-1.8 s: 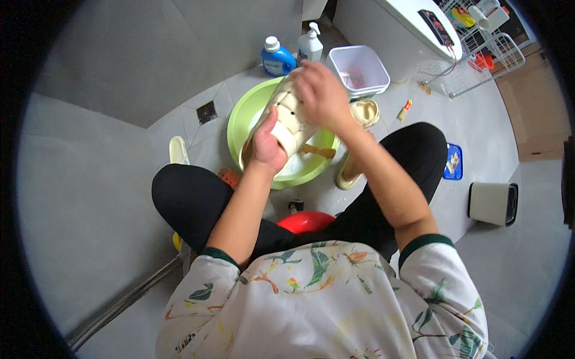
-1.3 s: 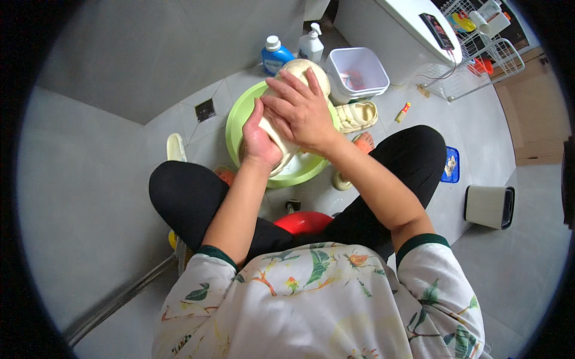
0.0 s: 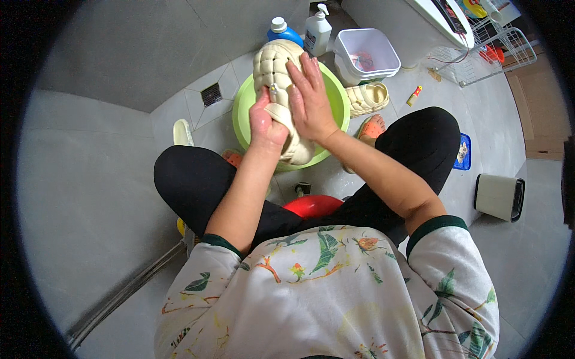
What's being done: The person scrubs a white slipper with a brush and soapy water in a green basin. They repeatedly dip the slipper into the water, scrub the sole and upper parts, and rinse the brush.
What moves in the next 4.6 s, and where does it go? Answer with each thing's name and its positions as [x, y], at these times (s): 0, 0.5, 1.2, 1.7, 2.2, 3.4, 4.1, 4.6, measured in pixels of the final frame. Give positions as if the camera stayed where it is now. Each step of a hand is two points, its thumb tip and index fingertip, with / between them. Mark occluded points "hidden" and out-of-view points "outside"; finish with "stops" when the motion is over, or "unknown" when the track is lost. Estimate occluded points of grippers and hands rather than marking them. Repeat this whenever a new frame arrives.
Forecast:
cream-white quilted clog slipper: [283, 97] [286, 95] [296, 98] [310, 120] [297, 98] [281, 93] [279, 101] [284, 97]
left hand: [264, 86]/[277, 72] [272, 87]/[284, 74] [284, 92]/[295, 81] [310, 109]/[316, 98] [285, 88]/[294, 78] [314, 103]/[313, 91] [307, 102]/[303, 87] [300, 96]/[296, 78]
right hand: [293, 86]/[289, 63] [305, 79]/[311, 54] [311, 51]/[311, 43] [313, 73]/[312, 82] [329, 54]/[321, 46] [335, 52]/[318, 56] [291, 70]/[290, 66] [298, 70]/[291, 57]

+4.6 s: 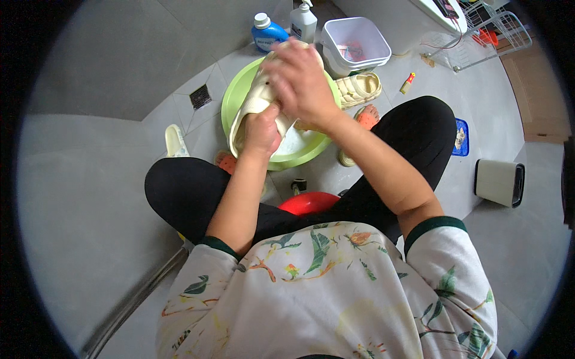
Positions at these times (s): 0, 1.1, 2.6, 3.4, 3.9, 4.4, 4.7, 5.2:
cream-white quilted clog slipper: [272, 95] [285, 96] [276, 104] [261, 104] [279, 94] [287, 90] [286, 96] [278, 100]
left hand: [288, 93]/[284, 74] [241, 81]/[285, 64] [269, 93]/[292, 82] [288, 114]/[299, 95] [245, 77]/[285, 61] [227, 85]/[272, 67] [232, 82]/[280, 66] [231, 80]/[284, 63]
right hand: [285, 66]/[277, 52] [287, 63]/[281, 55] [293, 65]/[286, 56] [289, 70]/[280, 54] [286, 62]/[279, 47] [253, 113]/[247, 95] [267, 90]/[258, 75] [272, 77]/[264, 61]

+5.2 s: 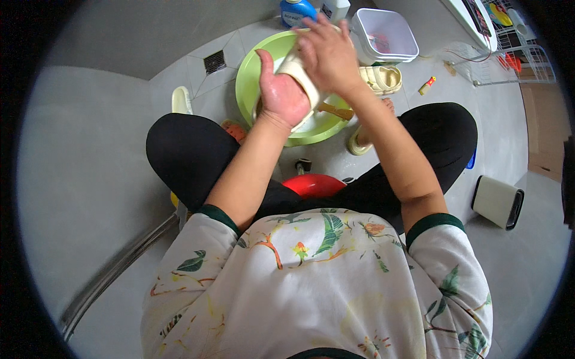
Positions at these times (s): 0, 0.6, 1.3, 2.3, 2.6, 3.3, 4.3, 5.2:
cream-white quilted clog slipper: [300, 76] [302, 78] [310, 78] [305, 79] [311, 73] [286, 77] [283, 77] [291, 76]
left hand: [255, 48]/[311, 41] [256, 53]/[312, 47] [270, 48]/[323, 45] [278, 54]/[315, 49] [297, 58]/[319, 54] [328, 97]/[330, 72] [329, 103]/[332, 71] [330, 107]/[334, 76]
right hand: [297, 52]/[291, 36] [287, 68]/[279, 54] [323, 40]/[318, 27] [330, 38]/[323, 23] [337, 31]/[330, 18] [324, 39]/[316, 31] [319, 43]/[312, 26] [321, 39]/[319, 22]

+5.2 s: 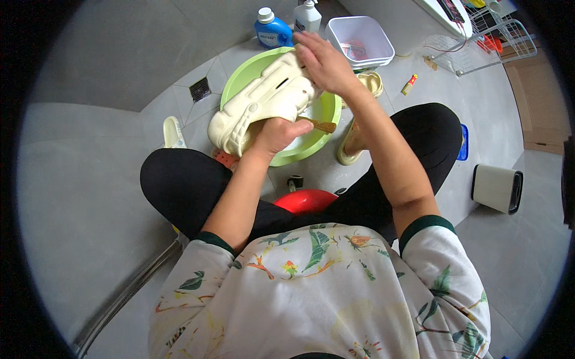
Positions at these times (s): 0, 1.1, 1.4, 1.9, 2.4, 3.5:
cream-white quilted clog slipper: [267, 100] [273, 112] [273, 111] [269, 105] [273, 89] [268, 100]
left hand: [308, 124]/[308, 94] [322, 137]/[319, 106] [322, 139]/[318, 107] [319, 133]/[313, 96] [305, 118]/[303, 84] [290, 118]/[297, 91]
right hand: [290, 59]/[286, 42] [283, 69]/[281, 61] [264, 85]/[263, 78] [306, 54]/[302, 56] [324, 47]/[305, 49] [292, 53]/[288, 45]

